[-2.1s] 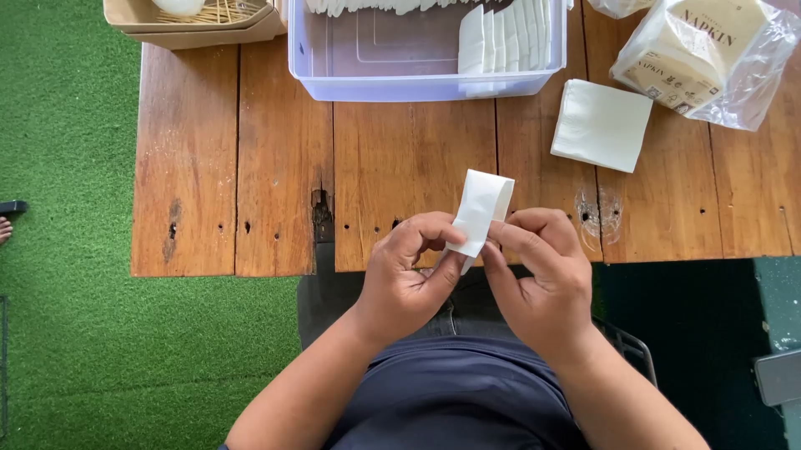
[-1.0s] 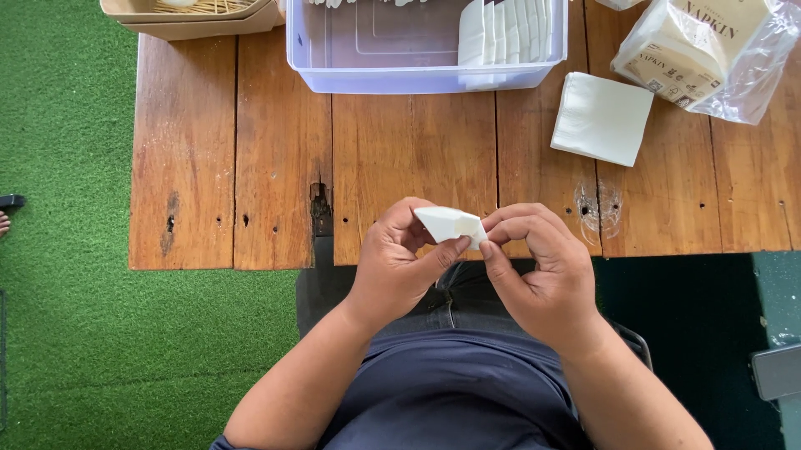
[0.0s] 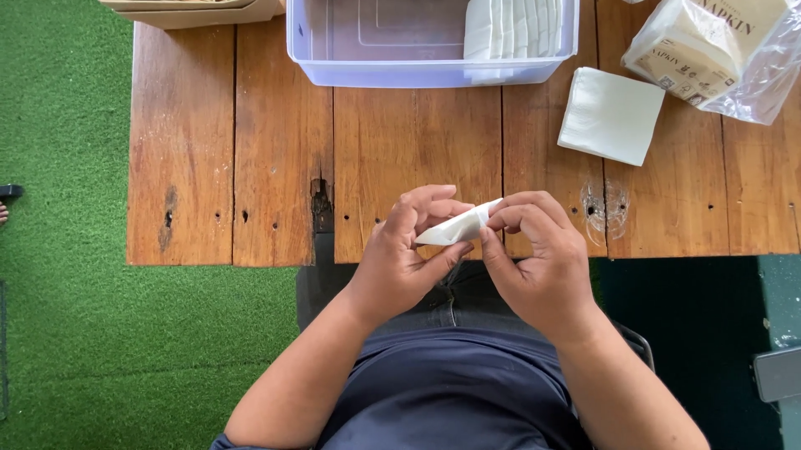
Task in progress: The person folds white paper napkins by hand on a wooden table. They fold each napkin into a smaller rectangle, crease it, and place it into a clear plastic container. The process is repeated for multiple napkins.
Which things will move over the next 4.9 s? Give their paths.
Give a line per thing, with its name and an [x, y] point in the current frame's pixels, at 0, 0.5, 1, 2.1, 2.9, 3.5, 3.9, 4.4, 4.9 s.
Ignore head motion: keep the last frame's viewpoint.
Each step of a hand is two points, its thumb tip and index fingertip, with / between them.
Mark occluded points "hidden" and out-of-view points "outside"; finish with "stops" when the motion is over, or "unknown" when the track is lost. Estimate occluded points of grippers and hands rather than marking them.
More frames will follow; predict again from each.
white paper napkin: [458, 225] [463, 223] [464, 223] [467, 216] [468, 226] [473, 230] [472, 253] [496, 209] [506, 170]
left hand: [468, 247]/[450, 192] [465, 238]/[446, 227] [464, 242]/[455, 222] [458, 221]/[457, 223] [455, 223]/[448, 224] [460, 229]/[454, 222] [477, 242]/[474, 233] [518, 220]/[498, 199] [527, 168]/[519, 161]
right hand: [484, 225]/[491, 232] [475, 228]/[484, 233] [475, 217]/[482, 224] [468, 224]/[475, 229] [478, 228]/[482, 199] [475, 235]/[480, 204] [474, 269]/[472, 266] [489, 221]/[486, 230] [515, 198]/[514, 205]

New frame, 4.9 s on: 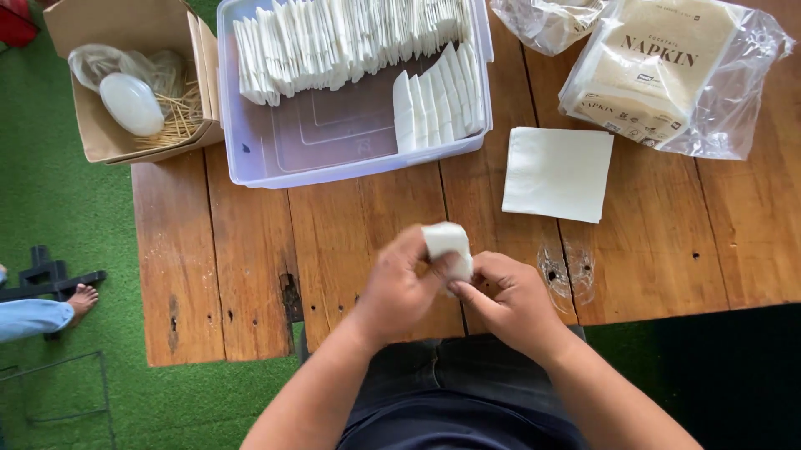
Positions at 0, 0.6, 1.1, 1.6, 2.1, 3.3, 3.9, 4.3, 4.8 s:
white paper napkin: [448, 247] [401, 113] stops
white paper napkin: [558, 172] [558, 172] [558, 172] [558, 172] [551, 167] [549, 169] [546, 173] [546, 171] [573, 144]
left hand: [455, 256]/[449, 246] [415, 116]/[399, 108] [389, 101]/[388, 97] [358, 245]/[357, 234] [358, 266]/[358, 262] [354, 271]/[354, 269] stops
right hand: [456, 280]/[458, 286] [478, 270]/[470, 272] [481, 272]/[472, 274] [535, 216]/[540, 205] [543, 197]/[550, 196] [553, 194]/[555, 193] [545, 205]/[550, 209] [549, 202]/[554, 198] [605, 159]/[614, 159]

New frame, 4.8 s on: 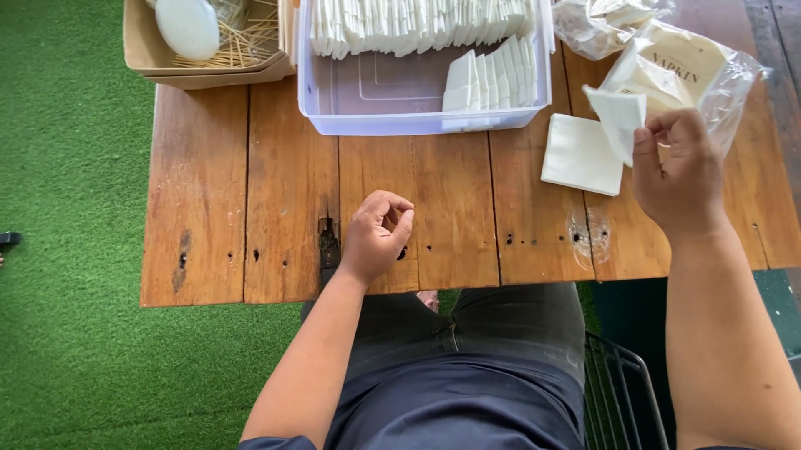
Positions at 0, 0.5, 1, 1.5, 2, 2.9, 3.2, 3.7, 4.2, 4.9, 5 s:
white paper napkin: [619, 120] [490, 193] [470, 204] [457, 206] [452, 208] stops
left hand: [409, 213]/[412, 216] [432, 236]/[430, 193] [432, 224]/[440, 196] [418, 214]/[435, 202] [429, 224]/[431, 224] [424, 238]/[424, 233] [426, 231]/[420, 229] [428, 220]/[412, 226] stops
right hand: [644, 133]/[651, 134] [548, 170]/[545, 179] [499, 217]/[504, 228] [493, 230]/[498, 242] [469, 232]/[481, 196] [476, 230]/[474, 223] [478, 220]/[479, 219] [480, 214]/[488, 215] [480, 213]/[493, 217] [480, 213]/[492, 215] [481, 211]/[493, 210]

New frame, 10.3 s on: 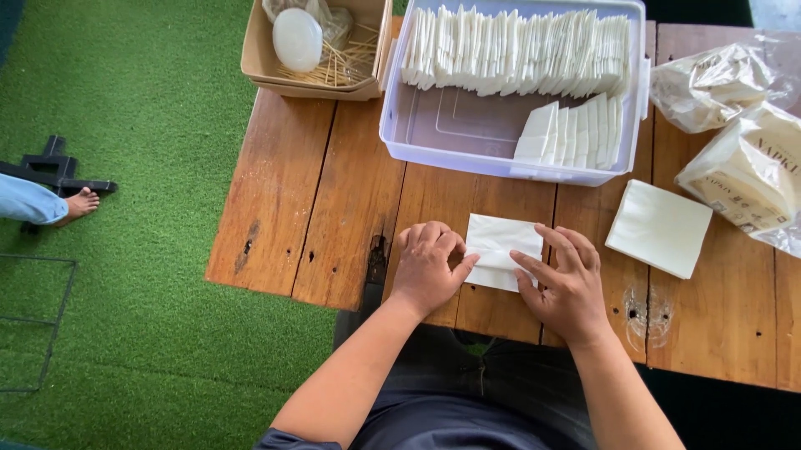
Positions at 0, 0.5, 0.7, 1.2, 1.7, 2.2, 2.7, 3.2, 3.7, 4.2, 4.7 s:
left hand: [474, 259]/[458, 257] [474, 260]/[458, 255] [475, 259]/[459, 254] [477, 258]/[460, 255] [475, 255]/[460, 255] [501, 320]/[499, 267] [496, 317]/[497, 263] [495, 310]/[488, 260] [490, 309]/[476, 256] stops
right hand: [516, 267]/[511, 255] [521, 266]/[511, 257] [523, 267]/[515, 257] [513, 274]/[507, 263] [511, 273]/[507, 264] [508, 274]/[506, 265] [486, 307]/[503, 260] [508, 315]/[545, 268] [505, 306]/[533, 253] [524, 259]/[544, 245] [520, 250]/[554, 217]

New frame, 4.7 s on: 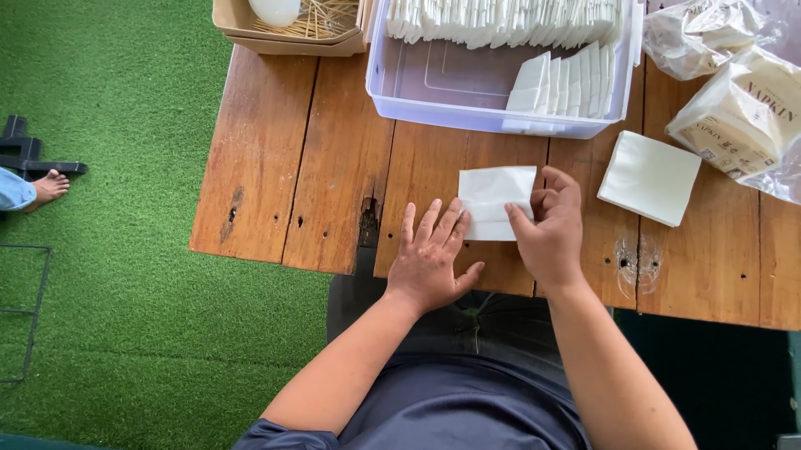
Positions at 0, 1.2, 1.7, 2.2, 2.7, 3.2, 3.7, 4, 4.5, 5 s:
left hand: [483, 268]/[469, 214] [471, 242]/[472, 234] [469, 241]/[467, 232] [471, 232]/[462, 229] [477, 225]/[456, 224] [472, 219]/[454, 225] [473, 216]/[451, 225] [474, 216]/[450, 225] [472, 216]/[449, 226] [468, 216]/[454, 205]
right hand: [512, 206]/[545, 171] [508, 238]/[510, 232] [513, 233]/[513, 231] [513, 231]/[519, 233] [513, 223]/[520, 228] [512, 216]/[520, 223] [516, 213]/[529, 223] [515, 215]/[531, 224] [513, 215]/[532, 224] [513, 216]/[535, 215]

